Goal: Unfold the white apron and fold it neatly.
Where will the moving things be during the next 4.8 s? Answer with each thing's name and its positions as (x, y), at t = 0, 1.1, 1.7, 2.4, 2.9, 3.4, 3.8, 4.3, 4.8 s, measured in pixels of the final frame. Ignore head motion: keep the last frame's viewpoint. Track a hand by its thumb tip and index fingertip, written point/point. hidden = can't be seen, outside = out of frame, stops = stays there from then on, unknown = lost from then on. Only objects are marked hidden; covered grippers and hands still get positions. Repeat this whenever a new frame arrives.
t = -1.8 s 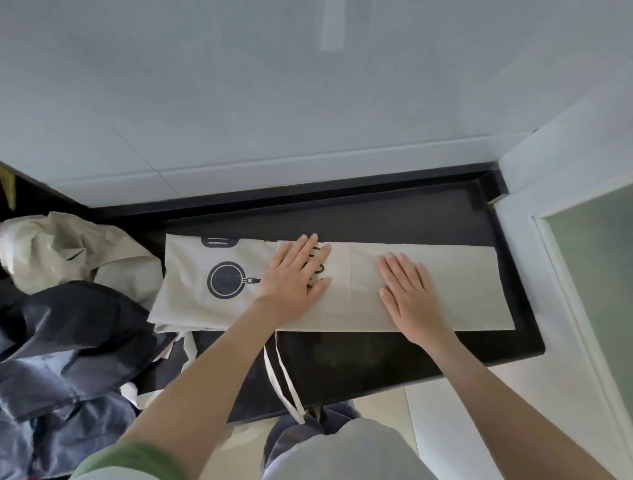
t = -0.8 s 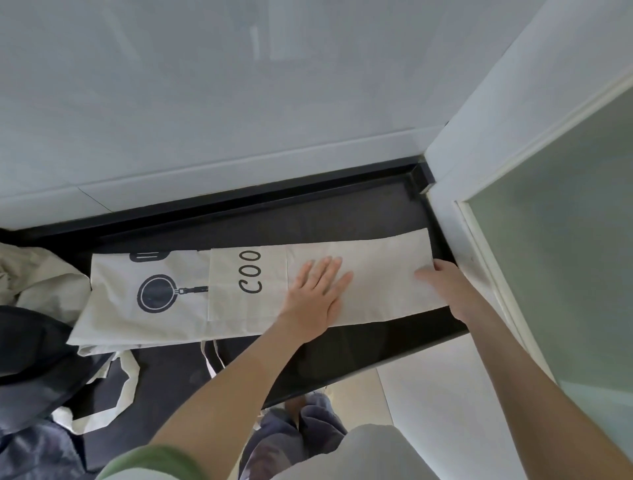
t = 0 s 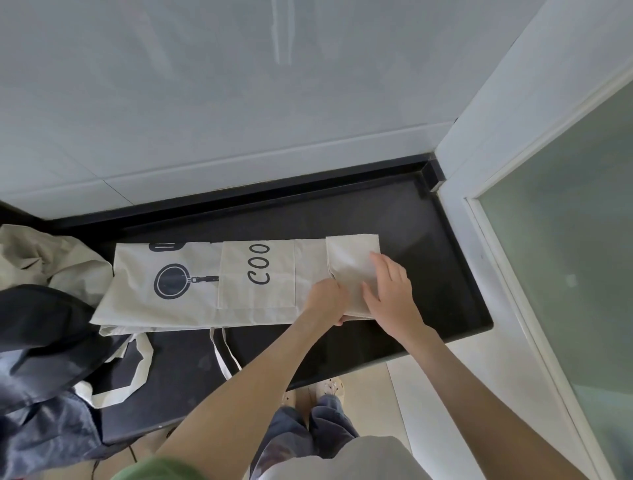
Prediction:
white apron with cooking print: (247, 283) (245, 285) (223, 283) (216, 286) (217, 281) (228, 306) (221, 298) (227, 303) (226, 304)
left hand: (339, 282)/(342, 292) (329, 318)/(335, 290) (311, 264)/(322, 274) (260, 297)/(261, 298) (250, 323)/(263, 283) (279, 263)/(303, 275) (254, 278)/(264, 288) (243, 308)/(229, 278) (227, 327)/(219, 294)
right hand: (363, 280)/(370, 253) (366, 282)/(365, 278) (328, 291)/(316, 282) (274, 290)/(284, 261) (303, 279)/(324, 255) (293, 276)/(290, 286) (277, 287)/(288, 258) (258, 298)/(265, 266) (250, 284)/(263, 252)

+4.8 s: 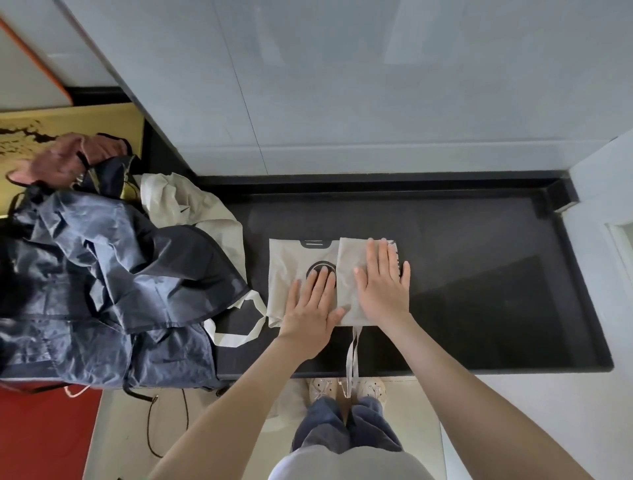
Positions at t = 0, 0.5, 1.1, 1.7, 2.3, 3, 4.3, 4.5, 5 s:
white apron with cooking print: (336, 280) (329, 282) (338, 277) (387, 297) (406, 312) (399, 323) (368, 293) (371, 280) (363, 281)
left hand: (343, 301)/(328, 269) (275, 282)/(271, 295) (291, 280)/(288, 283) (367, 286)/(360, 237) (390, 274)/(382, 245) (397, 274)/(401, 267) (353, 336)/(365, 287) (354, 285)/(351, 287) (340, 274)/(338, 253)
right hand: (363, 266)/(373, 239) (338, 279)/(348, 246) (302, 312)/(307, 265) (397, 293)/(391, 284) (437, 299)/(441, 293) (398, 298)/(410, 304) (385, 314)/(373, 292) (387, 277)/(381, 274) (382, 289)/(381, 256)

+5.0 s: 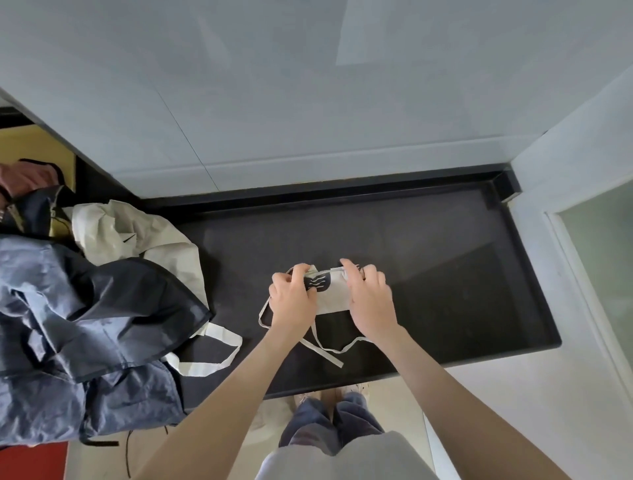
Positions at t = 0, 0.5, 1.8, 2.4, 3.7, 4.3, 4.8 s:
white apron with cooking print: (330, 290) (340, 294) (358, 292) (365, 167) (409, 236) (308, 220) (302, 269)
left hand: (307, 286)/(303, 265) (327, 269)/(324, 271) (343, 249)/(355, 240) (313, 152)/(313, 140) (385, 206)/(385, 192) (269, 193)/(259, 195) (263, 258)/(251, 257)
right hand: (350, 296)/(346, 263) (343, 264)/(347, 266) (415, 133)/(395, 178) (377, 205)/(406, 184) (509, 128)/(411, 161) (384, 243)/(358, 283) (365, 276)/(372, 293)

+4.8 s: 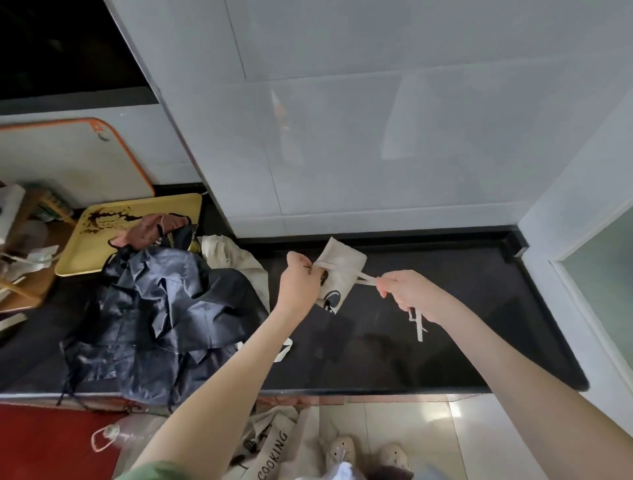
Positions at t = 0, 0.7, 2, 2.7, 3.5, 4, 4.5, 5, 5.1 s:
white apron with cooking print: (338, 274) (332, 303) (327, 317) (327, 331) (331, 334) stops
left hand: (315, 264)/(307, 263) (348, 329)/(358, 315) (357, 310)/(363, 325) (355, 313)/(355, 326) (342, 314)/(346, 314) (337, 304)/(348, 309) (312, 305)/(324, 295) (312, 308)/(325, 303) (312, 306)/(326, 302)
right hand: (382, 285)/(386, 295) (364, 320)/(359, 328) (376, 340)/(382, 356) (361, 314)/(353, 308) (351, 325)/(347, 335) (368, 298)/(358, 306) (360, 327)/(369, 336) (381, 324)/(391, 335) (383, 324)/(393, 327)

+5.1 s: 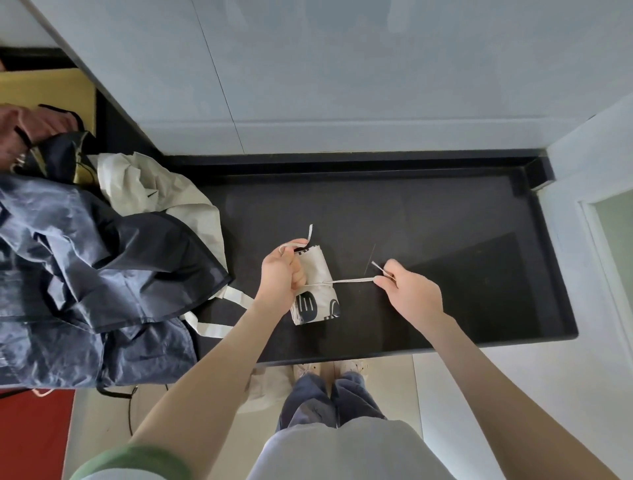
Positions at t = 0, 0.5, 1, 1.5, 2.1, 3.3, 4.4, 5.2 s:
white apron with cooking print: (315, 285) (318, 289) (313, 300) (313, 288) (305, 281) (296, 302) stops
left hand: (287, 252)/(307, 248) (300, 252)/(307, 274) (320, 242)/(345, 235) (303, 264)/(301, 241) (309, 293)/(327, 254) (300, 275)/(305, 297) (307, 272)/(311, 301) (311, 284)/(316, 295)
right hand: (378, 274)/(390, 278) (339, 275)/(334, 267) (314, 272)/(311, 271) (317, 273)/(310, 278) (323, 268)/(311, 269) (336, 286)/(330, 291) (313, 286)/(313, 277) (318, 282)/(315, 295)

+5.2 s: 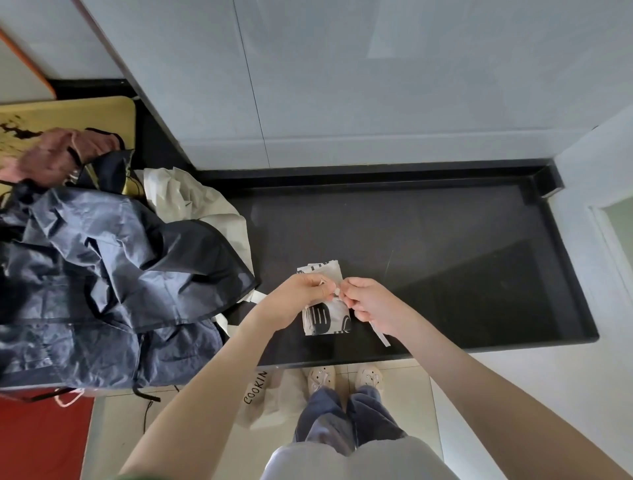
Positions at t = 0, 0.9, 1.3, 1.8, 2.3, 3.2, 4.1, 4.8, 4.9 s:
white apron with cooking print: (324, 302) (330, 289) (320, 291) (301, 263) (309, 253) (406, 117) hidden hidden hidden
left hand: (335, 286)/(340, 297) (317, 308)/(328, 289) (281, 308)/(278, 300) (295, 290)/(296, 291) (324, 262)/(314, 263) (426, 71)/(396, 71) unknown
right hand: (341, 285)/(338, 297) (345, 293)/(340, 295) (375, 279)/(375, 285) (325, 271)/(321, 273) (316, 261)/(311, 267) (420, 45)/(422, 65) unknown

